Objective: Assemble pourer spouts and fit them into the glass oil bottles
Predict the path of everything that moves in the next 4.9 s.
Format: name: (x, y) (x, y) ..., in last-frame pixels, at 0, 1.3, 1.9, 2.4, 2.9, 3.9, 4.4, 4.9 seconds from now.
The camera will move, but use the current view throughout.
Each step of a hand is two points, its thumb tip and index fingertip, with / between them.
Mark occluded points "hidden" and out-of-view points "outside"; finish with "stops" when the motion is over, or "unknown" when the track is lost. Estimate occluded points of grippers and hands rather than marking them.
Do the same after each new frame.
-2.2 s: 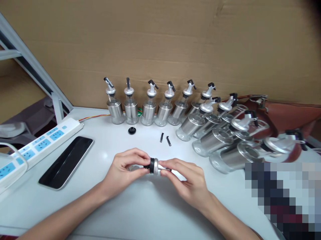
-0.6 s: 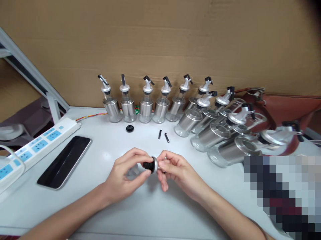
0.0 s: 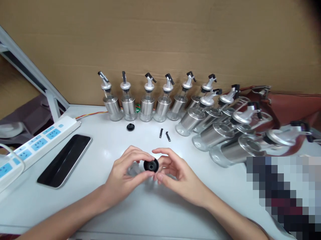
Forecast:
silver pourer spout with black stopper: (151, 166) (153, 168) (154, 172) (154, 164) (154, 160) (152, 158) (156, 162) (156, 164)
black spout lever: (168, 136) (168, 136) (168, 136) (168, 136) (168, 136) (167, 147) (167, 147) (160, 149)
left hand: (153, 172)/(153, 164) (149, 173)/(152, 153) (146, 181)/(146, 175) (147, 171)/(147, 168) (150, 168)/(157, 158) (148, 163)/(157, 157) (150, 167)/(160, 164) (152, 171)/(161, 166)
right hand: (155, 174)/(151, 156) (159, 174)/(149, 163) (160, 182)/(153, 174) (156, 175)/(157, 164) (156, 170)/(157, 164) (173, 150)/(169, 151) (174, 149)/(172, 153) (167, 154)/(167, 161)

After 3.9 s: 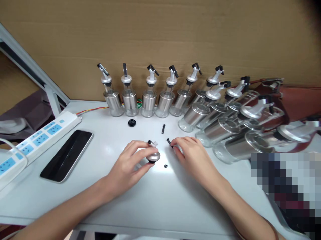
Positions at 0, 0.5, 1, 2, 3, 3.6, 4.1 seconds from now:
silver pourer spout with black stopper: (154, 154) (158, 158) (158, 160) (159, 161) (157, 158) (160, 152) (174, 137)
black spout lever: (170, 143) (169, 143) (163, 145) (160, 148) (158, 147) (158, 141) (176, 128)
left hand: (151, 159)/(159, 153) (152, 163)/(163, 160) (154, 167)/(163, 162) (155, 171)/(160, 160) (155, 168)/(161, 157) (154, 165)/(158, 147) (141, 135)/(140, 125)
right hand: (175, 146)/(171, 147) (176, 145)/(174, 149) (170, 150)/(170, 157) (157, 171)/(159, 151) (163, 162)/(161, 161) (163, 161)/(155, 148) (172, 140)/(167, 135)

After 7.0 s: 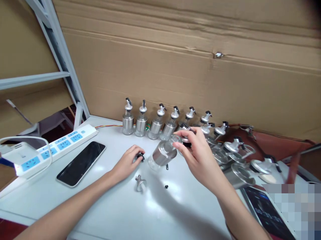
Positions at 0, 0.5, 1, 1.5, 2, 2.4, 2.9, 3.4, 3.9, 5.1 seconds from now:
silver pourer spout with black stopper: (186, 138) (174, 138) (177, 140) (170, 138) (168, 140) (168, 140) (167, 143) (169, 139) (134, 113) (126, 114)
black spout lever: (186, 127) (175, 128) (175, 131) (175, 129) (173, 130) (173, 131) (171, 138) (175, 134) (136, 107) (126, 107)
glass oil bottle with steel sleeve: (165, 153) (158, 152) (159, 158) (156, 160) (155, 161) (155, 161) (156, 160) (155, 152) (131, 130) (127, 131)
black ribbed stopper: (140, 157) (143, 159) hidden hidden hidden hidden hidden (138, 170) stops
left hand: (141, 156)/(145, 156) (149, 168)/(149, 150) (158, 176)/(156, 159) (157, 176)/(155, 161) (157, 176)/(156, 161) (157, 175)/(157, 159) (158, 177)/(155, 162) (157, 165)/(152, 152) (132, 138)/(127, 136) (136, 149)/(138, 147)
right hand: (176, 139)/(174, 136) (166, 141)/(165, 136) (168, 148)/(165, 137) (165, 147)/(160, 134) (159, 153)/(157, 137) (159, 153)/(157, 138) (161, 152)/(154, 145) (163, 153)/(161, 135) (169, 148)/(179, 125) (162, 175)/(159, 172)

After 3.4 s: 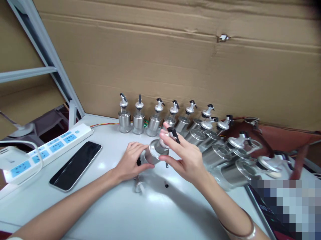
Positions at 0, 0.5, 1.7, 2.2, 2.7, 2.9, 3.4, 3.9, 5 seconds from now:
silver pourer spout with black stopper: (167, 139) (129, 110) (120, 111) stops
black spout lever: (174, 134) (131, 103) (120, 104) stops
glass oil bottle with steel sleeve: (153, 152) (127, 128) (123, 129) stops
silver pourer spout: (139, 186) (139, 186) (139, 186) (139, 186) (147, 184) (153, 184) (153, 174) (147, 160) (154, 178)
black ribbed stopper: (139, 162) (139, 162) (139, 162) (135, 170) (138, 174) (133, 163) stops
small black spout tip cap: (167, 186) (167, 186) (167, 186) (167, 186) (167, 186) (167, 186) (167, 186) (165, 179) (162, 176)
left hand: (155, 164)/(150, 150) (129, 136)/(124, 135) (133, 148)/(135, 146) (131, 177)/(142, 168) (144, 178)/(147, 176) (147, 181)/(149, 172) (156, 184)/(157, 174) (148, 171)/(151, 164) (145, 180)/(155, 188)
right hand: (161, 154)/(158, 134) (168, 148)/(178, 123) (161, 176)/(158, 172) (159, 191)/(162, 179) (151, 187)/(151, 186) (158, 178)/(158, 183) (161, 179)/(160, 180) (166, 179)/(164, 182) (162, 179)/(156, 174)

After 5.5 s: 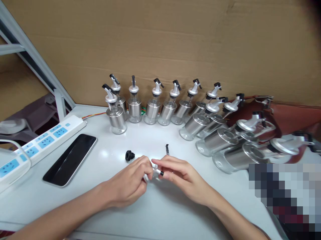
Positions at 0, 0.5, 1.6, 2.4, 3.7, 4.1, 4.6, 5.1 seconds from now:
silver pourer spout: (152, 171) (152, 173) (160, 160) (166, 157) (170, 156) (168, 156) (161, 163) (160, 164)
black ribbed stopper: (130, 155) (130, 155) hidden (147, 161) (153, 162) (151, 161) (152, 163) (152, 164)
small black spout tip cap: (161, 173) (161, 174) hidden hidden (173, 165) hidden hidden hidden
left hand: (140, 178)/(149, 182) (140, 177)/(148, 182) (135, 164)/(145, 151) (147, 167)/(147, 160) (143, 161)/(145, 165) (140, 160)/(142, 163) (139, 161)/(143, 166) (141, 164)/(146, 165)
right hand: (161, 173)/(150, 165) (160, 172)/(152, 169) (164, 161)/(162, 164) (170, 159)/(162, 161) (175, 158)/(167, 159) (171, 157)/(166, 159) (163, 164)/(162, 166) (161, 167)/(160, 168)

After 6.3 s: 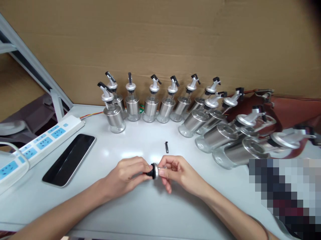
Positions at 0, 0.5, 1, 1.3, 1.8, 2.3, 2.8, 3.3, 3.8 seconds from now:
silver pourer spout: (156, 171) (155, 173) (156, 175) (156, 169) (155, 166) (152, 168) (156, 165) (157, 166) (158, 168)
left hand: (152, 176)/(152, 176) (153, 178)/(150, 177) (153, 180)/(149, 179) (153, 175)/(150, 173) (154, 173)/(156, 159) (155, 178)/(150, 167) (154, 181)/(161, 164) (152, 177)/(159, 170) (153, 176)/(158, 171)
right hand: (155, 170)/(159, 173) (154, 174)/(158, 177) (155, 173)/(158, 179) (155, 169)/(159, 172) (158, 165)/(156, 161) (156, 167)/(153, 163) (162, 157)/(152, 151) (168, 152)/(161, 148) (174, 153)/(170, 155)

